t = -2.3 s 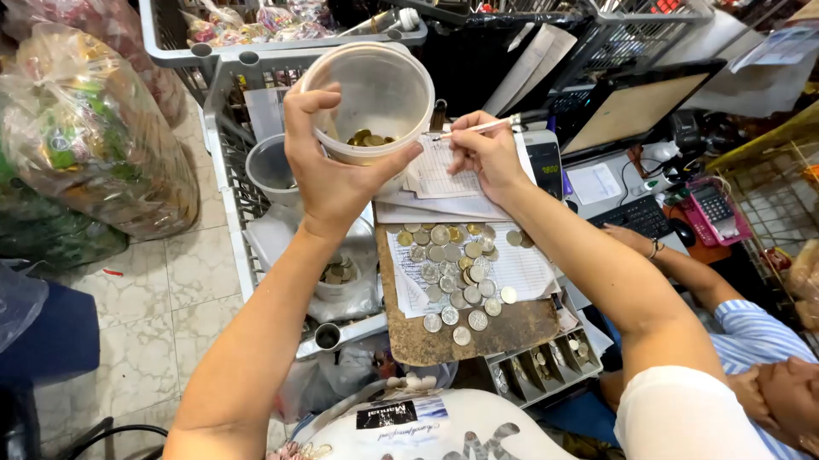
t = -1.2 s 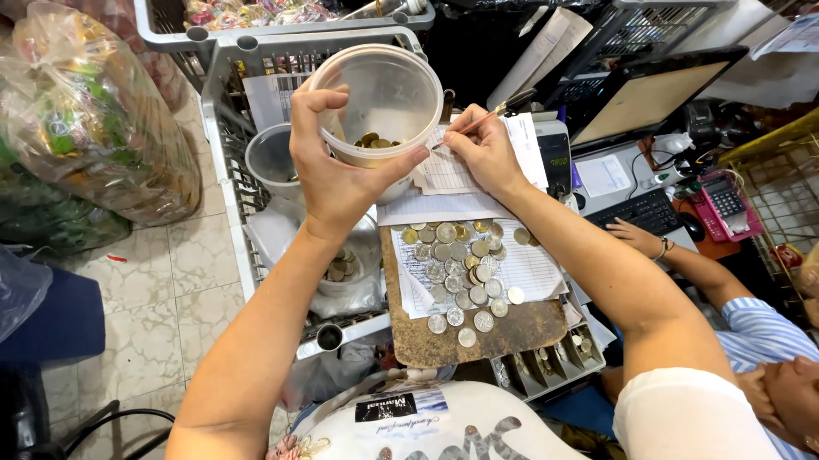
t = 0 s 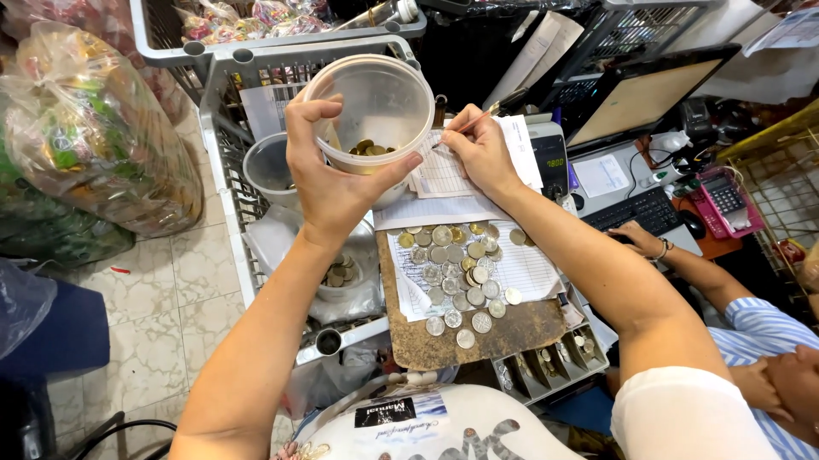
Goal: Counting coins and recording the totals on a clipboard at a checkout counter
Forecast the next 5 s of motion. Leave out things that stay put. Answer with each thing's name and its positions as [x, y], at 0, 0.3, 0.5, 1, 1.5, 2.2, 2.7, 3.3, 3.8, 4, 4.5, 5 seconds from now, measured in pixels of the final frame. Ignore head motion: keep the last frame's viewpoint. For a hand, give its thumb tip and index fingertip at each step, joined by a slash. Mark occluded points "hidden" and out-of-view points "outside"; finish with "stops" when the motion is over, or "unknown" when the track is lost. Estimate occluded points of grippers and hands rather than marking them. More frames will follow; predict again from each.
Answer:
clear plastic tub with coins: [370, 118] [370, 118] [371, 117] [370, 118] [370, 119] [252, 109] [184, 109] [214, 110] [217, 112] [208, 107] [139, 92] [209, 71]
orange pen with black cap: [484, 119] [485, 116] [488, 113] [484, 116] [481, 117] [498, 107] [484, 171] [497, 142] [485, 149] [486, 147] [488, 146] [483, 133]
left hand: [415, 153]/[338, 111] [414, 151]/[338, 111] [416, 153]/[339, 111] [416, 154]/[340, 113] [416, 154]/[338, 114] [305, 109]/[194, 80] [253, 128]/[138, 106] [280, 134]/[164, 105] [277, 136]/[168, 111] [271, 133]/[160, 105] [203, 90]/[87, 97] [263, 106]/[200, 101]
right hand: [443, 132]/[452, 137] [443, 132]/[453, 135] [445, 127]/[454, 129] [440, 130]/[450, 131] [441, 131]/[451, 134] [452, 128]/[459, 104] [437, 163]/[445, 152] [450, 140]/[459, 139] [443, 143]/[450, 144] [441, 141]/[452, 143] [445, 151]/[451, 137] [465, 157]/[461, 164]

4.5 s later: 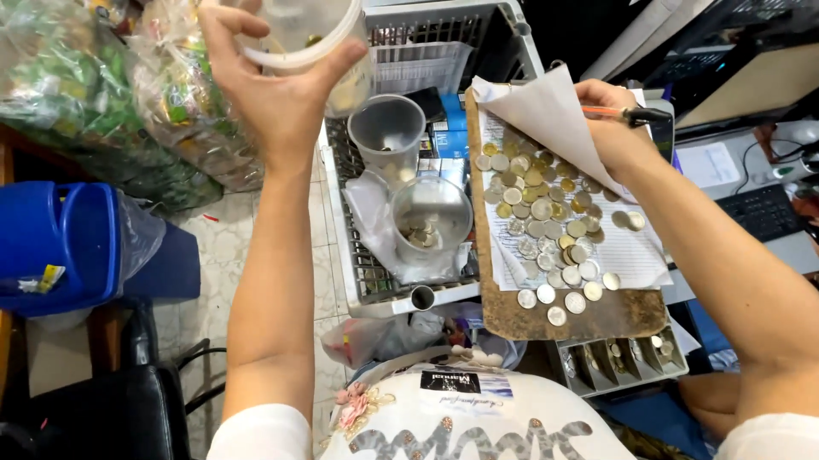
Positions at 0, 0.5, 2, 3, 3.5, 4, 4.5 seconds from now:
clear plastic tub with coins: [311, 36] [337, 24] [391, 105] stops
orange pen with black cap: [617, 114] [616, 98] [702, 168] stops
handful of coins: hidden hidden hidden [585, 361] [563, 363] [527, 366] [526, 379]
left hand: [355, 38]/[259, 41] [376, 64]/[321, 56] [554, 368]/[549, 409] [588, 332]/[614, 379] [571, 343]/[588, 375] [527, 334]/[542, 356] [521, 336]/[553, 372]
right hand: [551, 120]/[559, 106] [574, 128]/[568, 136] [631, 332]/[628, 292] [674, 412]/[629, 341] [625, 412]/[605, 345] [559, 404]/[538, 331] [635, 447]/[590, 370]

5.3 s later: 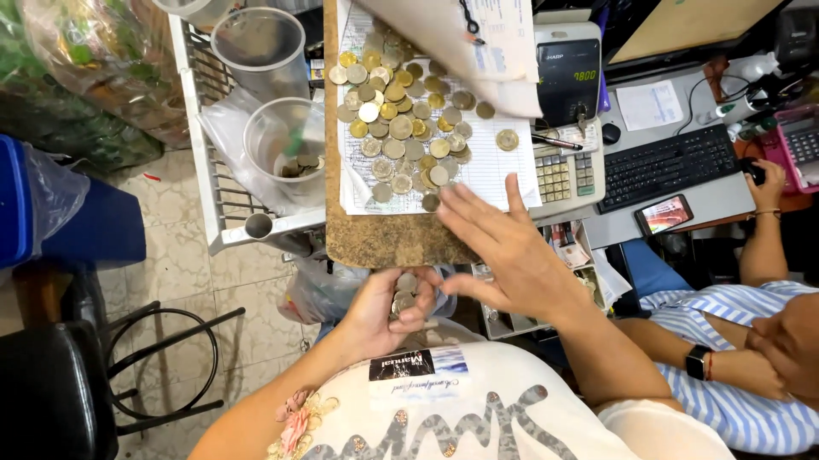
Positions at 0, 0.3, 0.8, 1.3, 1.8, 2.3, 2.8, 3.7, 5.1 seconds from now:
handful of coins: [404, 295] [422, 293] [422, 295] [423, 298] [422, 300] [421, 317] [422, 310] [415, 303] [420, 295]
left hand: [415, 272]/[435, 283] [429, 271]/[450, 283] [432, 273]/[441, 289] [436, 275]/[459, 286] [431, 270]/[448, 275] [422, 269]/[446, 285] [426, 268]/[461, 291] [421, 264]/[452, 284] [429, 267]/[456, 274]
right hand: [440, 294]/[439, 208] [446, 289]/[446, 201] [436, 277]/[426, 190] [449, 264]/[449, 178] [460, 354]/[423, 297] [424, 306]/[411, 302] [476, 197]/[464, 196] [439, 269]/[430, 202] [450, 203]/[446, 146]

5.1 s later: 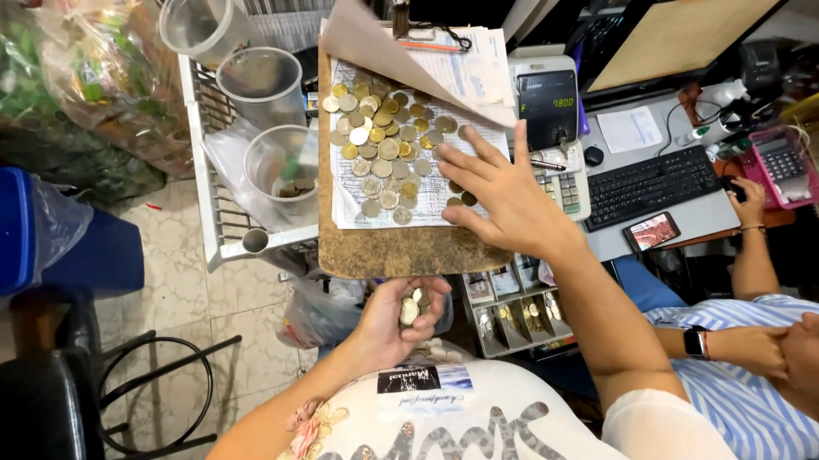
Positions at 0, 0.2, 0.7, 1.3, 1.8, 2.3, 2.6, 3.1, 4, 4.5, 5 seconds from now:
handful of coins: [413, 307] [411, 305] [417, 305] [403, 311] [390, 307] [386, 299] [396, 301] [394, 301] stops
left hand: [421, 280]/[447, 286] [421, 288]/[445, 290] [425, 291]/[446, 294] [411, 285]/[419, 291] [398, 275]/[414, 288] [394, 276]/[408, 290] [405, 276]/[418, 285] [395, 277]/[417, 282] [394, 285]/[414, 289] stops
right hand: [437, 216]/[432, 165] [445, 231]/[417, 194] [425, 274]/[395, 209] [408, 334]/[379, 269] [398, 347]/[367, 279] [407, 323]/[379, 268] [414, 298]/[392, 237] [413, 328]/[386, 267] [389, 264]/[359, 192] [395, 285]/[375, 226] [425, 319]/[380, 273]

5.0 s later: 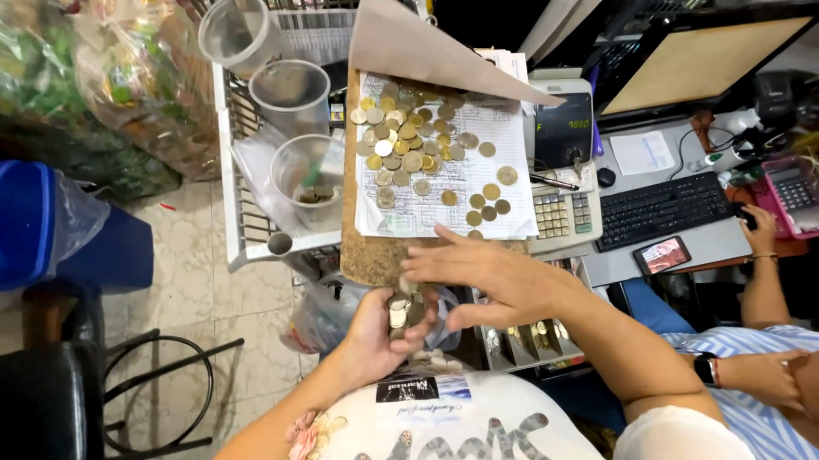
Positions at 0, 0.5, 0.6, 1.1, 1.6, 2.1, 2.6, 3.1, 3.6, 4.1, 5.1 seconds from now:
right hand: [447, 325]/[402, 279] [458, 239]/[431, 179] [455, 199]/[460, 137] [430, 259]/[404, 219] [430, 245]/[400, 195] [438, 230]/[421, 186] [423, 275]/[405, 223] [414, 228]/[401, 163] [433, 334]/[401, 285] [433, 325]/[397, 274] [421, 278]/[386, 264]

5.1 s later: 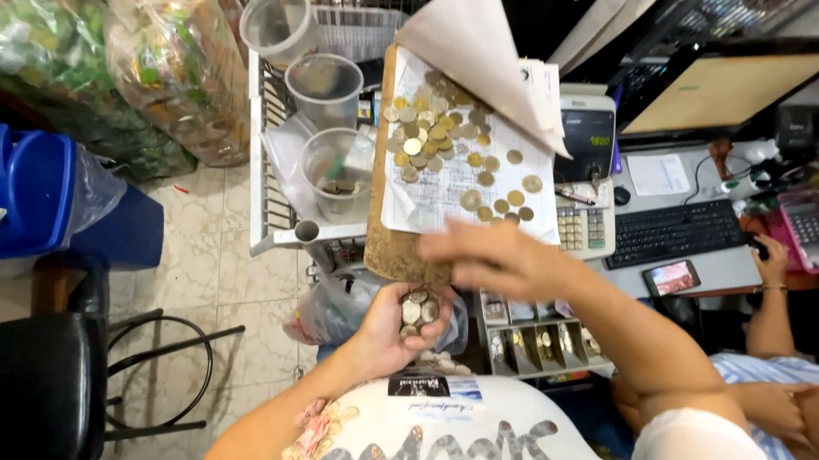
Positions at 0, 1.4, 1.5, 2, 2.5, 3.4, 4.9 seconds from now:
left hand: [425, 287]/[446, 300] [423, 293]/[438, 305] [421, 295]/[435, 304] [436, 293]/[452, 303] [440, 288]/[465, 297] [435, 288]/[450, 295] [421, 286]/[445, 290]
right hand: [450, 272]/[416, 257] [414, 178]/[384, 150] [453, 197]/[400, 168] [469, 263]/[454, 225] [457, 273]/[438, 218] [460, 326]/[428, 278] [425, 261]/[423, 201]

